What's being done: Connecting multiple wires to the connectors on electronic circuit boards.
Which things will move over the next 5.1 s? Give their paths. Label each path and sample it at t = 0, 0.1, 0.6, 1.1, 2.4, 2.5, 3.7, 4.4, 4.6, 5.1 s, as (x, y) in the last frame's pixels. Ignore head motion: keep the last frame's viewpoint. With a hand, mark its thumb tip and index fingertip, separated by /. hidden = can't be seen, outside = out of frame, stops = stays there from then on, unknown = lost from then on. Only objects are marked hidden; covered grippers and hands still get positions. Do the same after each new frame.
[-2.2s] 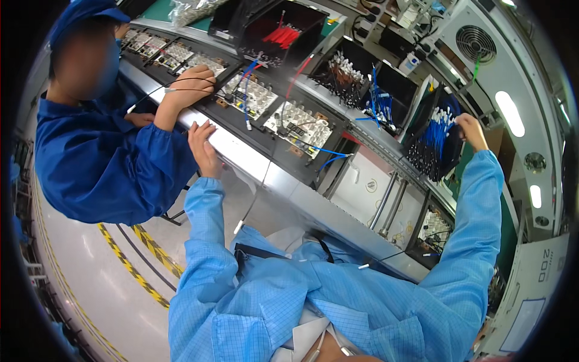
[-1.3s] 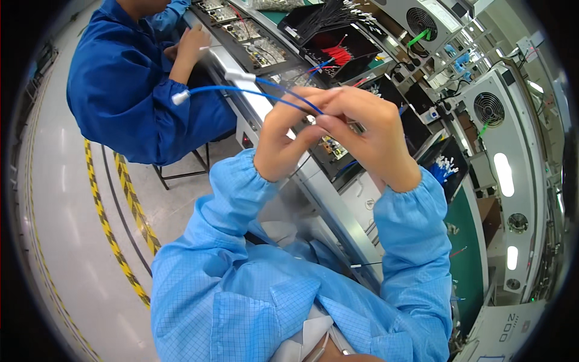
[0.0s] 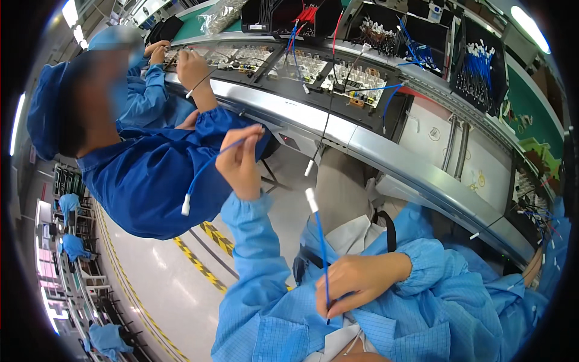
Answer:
blue wire with white connector: (217, 155) (225, 121) (243, 76) (241, 81) (276, 100) (279, 99) (284, 95) (274, 98) stops
blue wire with white connector: (323, 253) (364, 221) (479, 155) (484, 146) (477, 131) (478, 131) (470, 141) (474, 86) (435, 72) (401, 77)
left hand: (253, 134)/(255, 128) (261, 101)/(262, 95) (278, 54)/(280, 50) (283, 49)/(285, 48) (275, 56)/(277, 50) (274, 57)/(277, 50) (277, 60)/(280, 54) (287, 104)/(292, 100) stops
right hand: (332, 319)/(330, 316) (344, 292)/(342, 287) (435, 117)/(439, 117) (425, 107)/(433, 110) (421, 103)/(424, 102) (423, 105)/(426, 102) (420, 114)/(427, 116) (422, 65)/(423, 63) (401, 64)/(399, 64) (356, 80)/(357, 76)

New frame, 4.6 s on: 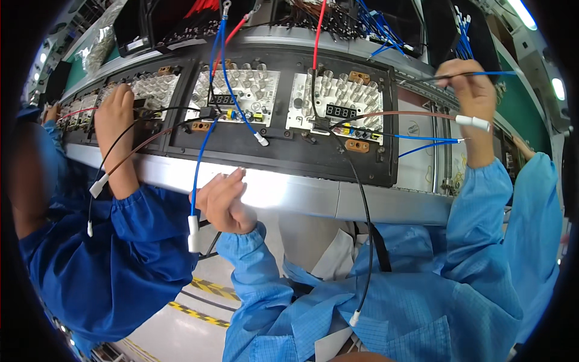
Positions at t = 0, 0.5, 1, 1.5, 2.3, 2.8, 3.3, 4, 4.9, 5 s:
blue wire with white connector: (470, 74) (413, 78) (413, 69) (386, 74) (399, 128) stops
left hand: (231, 196)/(239, 183) (224, 187)/(232, 174) (226, 184)/(237, 171) (227, 184)/(237, 170) (228, 206)/(239, 191) (233, 254)/(243, 234) (331, 353)/(343, 337) outside (319, 335)/(332, 323) (315, 328)/(329, 316)
right hand: (452, 76)/(443, 74) (354, 107)/(353, 96) (352, 105)/(353, 96) (355, 102)/(359, 92) (417, 117)/(409, 97) (441, 150)/(445, 138) (483, 186)/(484, 177) (495, 223)/(494, 213) (506, 218)/(501, 212) (507, 210)/(503, 203)

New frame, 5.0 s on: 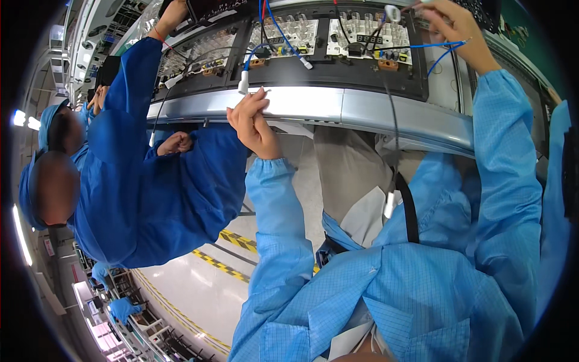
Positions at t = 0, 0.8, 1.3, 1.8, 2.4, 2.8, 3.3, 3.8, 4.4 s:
left hand: (255, 110)/(267, 101) (251, 97)/(261, 90) (254, 84)/(260, 84) (253, 91)/(256, 89) (253, 82)/(255, 86) (248, 87)/(252, 88) (244, 90)/(252, 86) (257, 109)/(265, 97) (278, 95)/(256, 74)
right hand: (428, 14)/(423, 12) outside outside (293, 12)/(286, 13) (299, 17)/(293, 21) (297, 20)/(292, 21) (306, 1)/(295, 0) outside (473, 67)/(474, 104)

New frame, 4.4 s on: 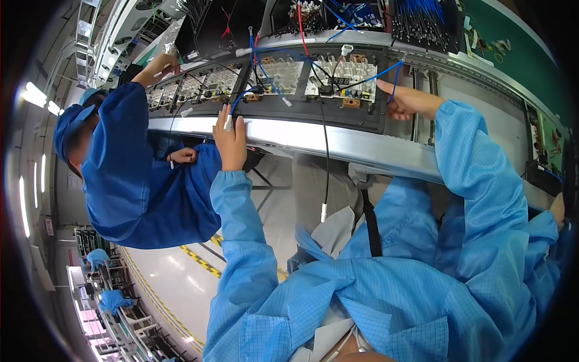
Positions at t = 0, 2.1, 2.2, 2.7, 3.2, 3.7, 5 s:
black pallet with two circuit boards: (302, 83) (408, 77) (429, 80) (461, 85) (480, 98) stops
left hand: (238, 119)/(229, 106) (327, 101)/(322, 98) (350, 101)/(346, 97) (388, 116)/(386, 99) (276, 127)/(272, 111) (265, 128)/(262, 113) (261, 122)/(268, 109)
right hand: (376, 85)/(388, 116) (475, 132)/(475, 134) (468, 136)/(468, 136) (434, 133)/(430, 124) (279, 135)/(267, 119) (212, 102)/(208, 103) (287, 20)/(283, 10)

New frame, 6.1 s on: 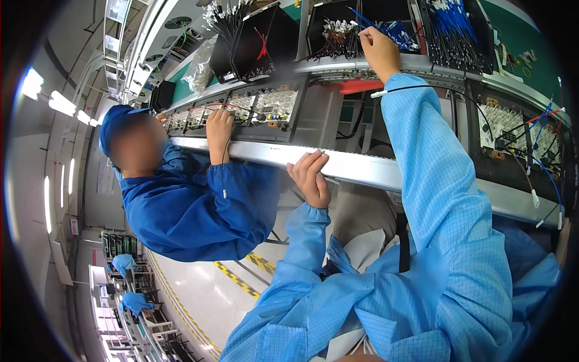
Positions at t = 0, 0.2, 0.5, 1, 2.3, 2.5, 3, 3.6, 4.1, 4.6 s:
brown wire with white connector: hidden hidden (374, 17) (321, 43) (263, 154) (246, 125) (246, 129) (272, 81) (274, 64) (246, 65)
brown wire with white connector: hidden hidden (371, 18) (300, 54) (243, 171) (253, 148) (253, 177) (242, 161) (249, 134) (251, 150)
left hand: (320, 172)/(325, 156) (322, 171)/(328, 155) (318, 168)/(323, 154) (319, 164)/(320, 149) (265, 152)/(277, 146) (276, 149)/(288, 144) (274, 158)/(277, 148) (263, 145)/(269, 143) (274, 131)/(275, 126) (275, 132)/(276, 126)
right hand: (362, 36)/(362, 35) (369, 29)/(369, 29) (380, 15)/(376, 11) (342, 31)/(332, 33) (285, 156)/(282, 156) (284, 164)/(281, 166) (283, 158)/(285, 163) (297, 97)/(298, 104) (289, 87)/(289, 88) (273, 96)/(273, 94)

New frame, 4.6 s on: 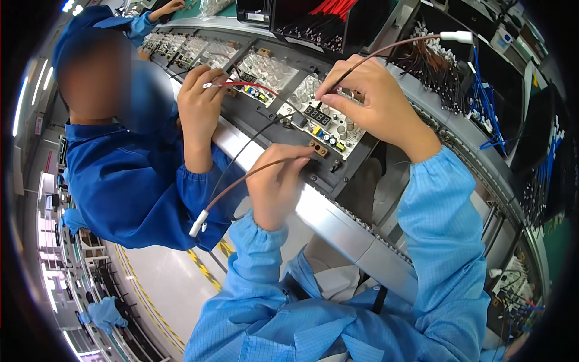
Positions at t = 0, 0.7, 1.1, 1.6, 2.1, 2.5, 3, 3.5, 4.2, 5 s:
brown wire with white connector: (380, 51) (347, 87) (356, 83) (290, 149) (302, 118) (306, 139) stops
brown wire with white connector: (246, 176) (238, 182) (234, 181) (234, 187) (252, 310) (130, 163) (206, 94) (200, 88) (224, 88) (238, 88)
left hand: (297, 157)/(303, 150) (296, 157)/(296, 148) (291, 156)/(292, 146) (291, 154)/(295, 147) (307, 300)/(323, 305) (167, 151)/(172, 139) (226, 95)/(232, 89) (226, 95)/(233, 91) (232, 92)/(235, 86) (249, 100)/(245, 90)
right hand: (328, 101)/(328, 95) (316, 119)/(321, 108) (313, 115)/(317, 105) (311, 124)/(316, 115) (303, 144)/(312, 137) (332, 186)/(329, 158) (355, 279)/(342, 282) (350, 283)/(340, 285) (351, 271)/(348, 268) (477, 182)/(478, 164)

